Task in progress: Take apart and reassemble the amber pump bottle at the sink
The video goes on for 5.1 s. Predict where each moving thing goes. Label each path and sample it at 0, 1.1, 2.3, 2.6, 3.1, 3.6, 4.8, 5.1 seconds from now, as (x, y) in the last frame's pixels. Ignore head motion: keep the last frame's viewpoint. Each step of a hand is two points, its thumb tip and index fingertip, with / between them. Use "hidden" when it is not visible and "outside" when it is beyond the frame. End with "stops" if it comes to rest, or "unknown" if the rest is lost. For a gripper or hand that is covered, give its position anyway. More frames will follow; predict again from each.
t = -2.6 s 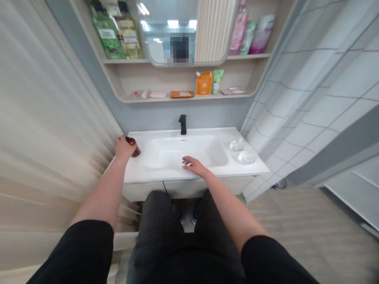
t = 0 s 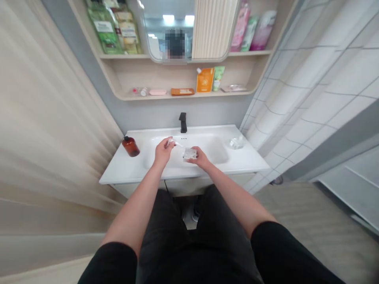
clear square bottle: (190, 154) (186, 159) (187, 159) (188, 158) (188, 158) (187, 159) (249, 150) (246, 152)
white pump head: (171, 141) (184, 154) (185, 154) (185, 154) (185, 154) (184, 155) (256, 149) (253, 149)
left hand: (174, 142)/(172, 138) (186, 157)/(185, 150) (185, 156)/(182, 147) (185, 156)/(182, 147) (186, 156)/(182, 148) (183, 156)/(180, 147) (174, 164)/(173, 165) (174, 164)/(173, 165)
right hand: (188, 161)/(192, 151) (183, 166)/(185, 155) (183, 165)/(186, 155) (183, 165)/(186, 155) (183, 165)/(186, 155) (183, 165)/(185, 155) (245, 149)/(256, 148) (216, 154)/(216, 152)

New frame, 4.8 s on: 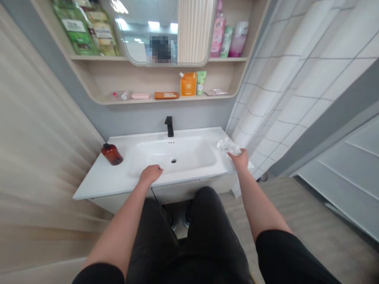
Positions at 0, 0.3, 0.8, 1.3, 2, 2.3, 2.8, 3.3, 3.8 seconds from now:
clear square bottle: (233, 151) (231, 153) (231, 153) (231, 153) (232, 153) (193, 164) (175, 181) (175, 186) (176, 186)
white pump head: (240, 150) (236, 150) (236, 150) (236, 150) (237, 152) (194, 160) (171, 177) (174, 181) (175, 180)
left hand: (161, 170)/(160, 171) (161, 170)/(161, 171) (160, 169)/(160, 170) (159, 167)/(160, 166) (116, 151)/(110, 147) (171, 164)/(172, 158) (181, 180)/(173, 175) (180, 190)/(172, 171) (180, 189)/(172, 165)
right hand: (231, 150)/(240, 149) (203, 156)/(203, 154) (183, 166)/(185, 162) (236, 153)/(238, 153) (225, 155)/(235, 150) (190, 171)/(195, 159) (170, 192)/(172, 173) (171, 197)/(173, 176) (173, 197)/(175, 176)

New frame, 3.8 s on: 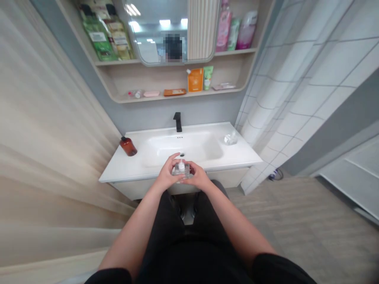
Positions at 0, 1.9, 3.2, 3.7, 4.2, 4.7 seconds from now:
clear square bottle: (182, 172) (183, 170) (154, 172) (124, 165) stops
white pump head: (181, 166) (109, 170) hidden hidden hidden hidden
black bottle cap: (123, 139) (123, 139) (123, 139) (123, 139) (123, 139) (141, 147)
left hand: (186, 175)/(178, 155) (117, 167)/(112, 169) (154, 178)/(147, 168) (131, 168)/(117, 167) (125, 165)/(108, 163) (133, 135)/(131, 138)
right hand: (179, 183)/(182, 165) (179, 178)/(183, 163) (163, 178)/(165, 161) (211, 167)/(214, 161) (215, 162)/(218, 159) (214, 166)/(215, 162)

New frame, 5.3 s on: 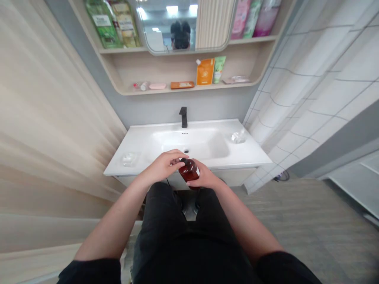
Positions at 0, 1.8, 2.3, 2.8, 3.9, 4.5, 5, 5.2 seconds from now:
amber bottle: (190, 172) (208, 166) (205, 165) (202, 153) (189, 148) stops
clear square bottle: (129, 159) (129, 159) (129, 158) (142, 151) (172, 144) stops
black bottle cap: (184, 161) (110, 168) (112, 167) stops
left hand: (185, 162)/(190, 160) (115, 167)/(113, 164) (135, 161)/(121, 152) (148, 154)/(135, 144) (177, 150)/(171, 141) (176, 151)/(172, 141) stops
right hand: (185, 184)/(184, 164) (200, 169)/(206, 159) (198, 169)/(204, 158) (195, 157)/(202, 145) (188, 155)/(190, 145) (188, 156)/(188, 145) stops

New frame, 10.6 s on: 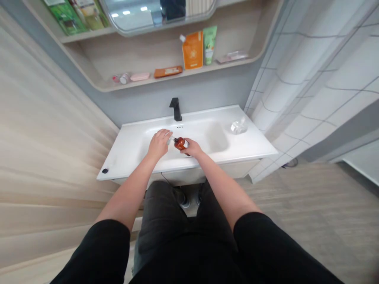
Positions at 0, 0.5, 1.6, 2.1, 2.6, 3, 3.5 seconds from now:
clear square bottle: (169, 140) (169, 137) hidden (173, 122) (175, 121) stops
left hand: (165, 143)/(173, 134) (166, 141)/(174, 132) (169, 137)/(179, 130) (172, 136)/(181, 132) (176, 136)/(183, 132) stops

